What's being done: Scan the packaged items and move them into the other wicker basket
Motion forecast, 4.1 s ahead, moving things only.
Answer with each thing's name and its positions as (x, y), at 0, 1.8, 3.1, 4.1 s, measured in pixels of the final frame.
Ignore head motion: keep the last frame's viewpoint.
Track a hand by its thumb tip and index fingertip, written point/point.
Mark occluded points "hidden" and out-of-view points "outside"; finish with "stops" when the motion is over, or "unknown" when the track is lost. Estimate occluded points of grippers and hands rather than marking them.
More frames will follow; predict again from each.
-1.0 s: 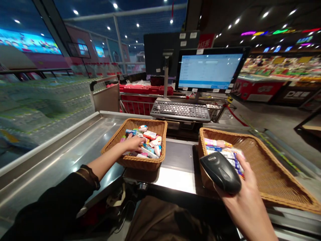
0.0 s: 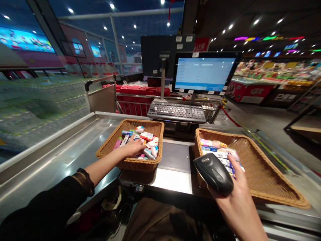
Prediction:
black handheld barcode scanner: (214, 173) (212, 173) (190, 160) (226, 166)
long white and purple candy pack: (148, 153) (148, 150) (178, 136) (194, 139)
left hand: (141, 151)/(143, 151) (140, 144)/(143, 146) (168, 139)/(169, 139) (181, 141)/(182, 141)
right hand: (209, 178)/(211, 167) (209, 180)/(209, 168) (201, 173)/(194, 160) (225, 175)/(228, 163)

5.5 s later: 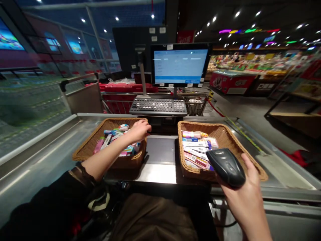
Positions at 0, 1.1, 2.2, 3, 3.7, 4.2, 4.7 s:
black handheld barcode scanner: (226, 167) (183, 158) (194, 160) (217, 164) (234, 170) (222, 167) (209, 164)
light blue candy tube: (129, 149) (125, 140) (173, 134) (189, 132) (201, 140) (194, 141) (194, 141)
left hand: (148, 134)/(150, 133) (118, 134)/(123, 133) (161, 130)/(165, 129) (175, 132)/(177, 130) (188, 139)/(190, 137) (182, 138)/(182, 136) (133, 137)/(135, 136)
right hand: (218, 172)/(223, 165) (179, 164)/(181, 156) (198, 168)/(197, 152) (215, 171)/(218, 160) (230, 175)/(231, 167) (217, 174)/(219, 164) unknown

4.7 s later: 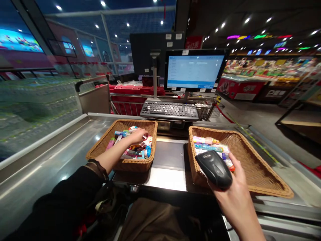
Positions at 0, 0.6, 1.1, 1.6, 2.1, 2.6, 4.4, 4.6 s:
black handheld barcode scanner: (229, 174) (212, 169) (207, 167) (200, 168) (193, 166) (198, 165) (278, 200) (273, 199)
white egg-shaped candy: (149, 140) (150, 139) (146, 135) (153, 130) (176, 134) (180, 138) hidden hidden
left hand: (143, 139)/(145, 138) (147, 146)/(149, 147) (142, 132)/(141, 134) (148, 127)/(146, 129) (169, 129)/(168, 132) (174, 132)/(172, 134) unknown

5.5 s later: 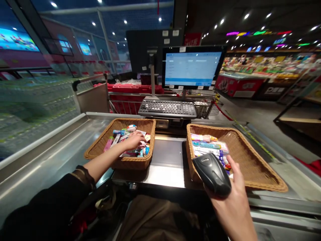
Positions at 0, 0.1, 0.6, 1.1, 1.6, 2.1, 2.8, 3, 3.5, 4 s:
black handheld barcode scanner: (212, 174) (210, 172) (205, 174) (205, 174) (198, 171) (193, 164) (191, 167) (192, 167) (246, 186) (283, 204)
white egg-shaped candy: (147, 137) (147, 137) (148, 138) (143, 143) (144, 129) (169, 138) (171, 139) (171, 138) (215, 152) hidden
left hand: (141, 144)/(146, 144) (142, 146)/(147, 146) (144, 144)/(146, 146) (137, 141)/(138, 143) (139, 130)/(138, 133) (162, 137)/(158, 140) (165, 139)/(161, 141) (165, 139)/(160, 140) (207, 147)/(206, 149) unknown
right hand: (206, 178)/(211, 165) (204, 178)/(208, 164) (202, 177)/(204, 163) (202, 178)/(203, 165) (198, 178)/(197, 164) (197, 172)/(193, 155) (197, 176)/(193, 157) (198, 175)/(194, 157) (241, 193)/(245, 175) (275, 207)/(278, 192)

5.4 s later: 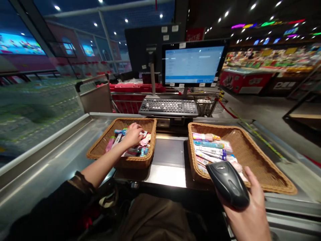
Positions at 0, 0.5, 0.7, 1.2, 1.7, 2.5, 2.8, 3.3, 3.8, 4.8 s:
black handheld barcode scanner: (228, 184) (217, 178) (215, 176) (207, 170) (189, 156) (182, 160) (181, 159) (199, 166) (251, 190) (258, 186)
small white and red box: (143, 134) (143, 134) (143, 133) (144, 133) (163, 127) (169, 129) (168, 128) (182, 129) (228, 141) (228, 144)
right hand: (220, 187)/(224, 175) (212, 180)/(221, 161) (212, 179)/(217, 162) (204, 173)/(207, 159) (191, 162)/(190, 149) (192, 172)/(186, 151) (192, 173)/(185, 151) (206, 175)/(203, 155) (250, 194)/(251, 178) (248, 186)/(275, 171)

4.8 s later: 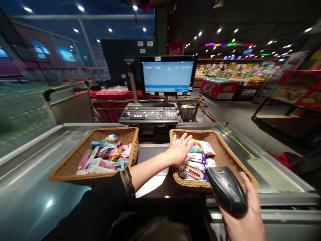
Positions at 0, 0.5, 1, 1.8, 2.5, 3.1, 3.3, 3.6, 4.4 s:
black handheld barcode scanner: (227, 189) (203, 185) (180, 181) (171, 177) (166, 168) (182, 171) (211, 174) (251, 188) (245, 189)
long white and purple candy pack: (92, 156) (92, 161) (91, 165) (131, 139) (155, 144) (168, 142) (187, 146) (200, 155) (198, 155)
left hand: (191, 158)/(193, 145) (106, 150)/(105, 146) (102, 158)/(103, 152) (119, 142)/(125, 139) (144, 143)/(150, 137) (158, 143)/(161, 138) (175, 146)/(177, 142) (191, 153)/(191, 154) (189, 156)/(190, 156)

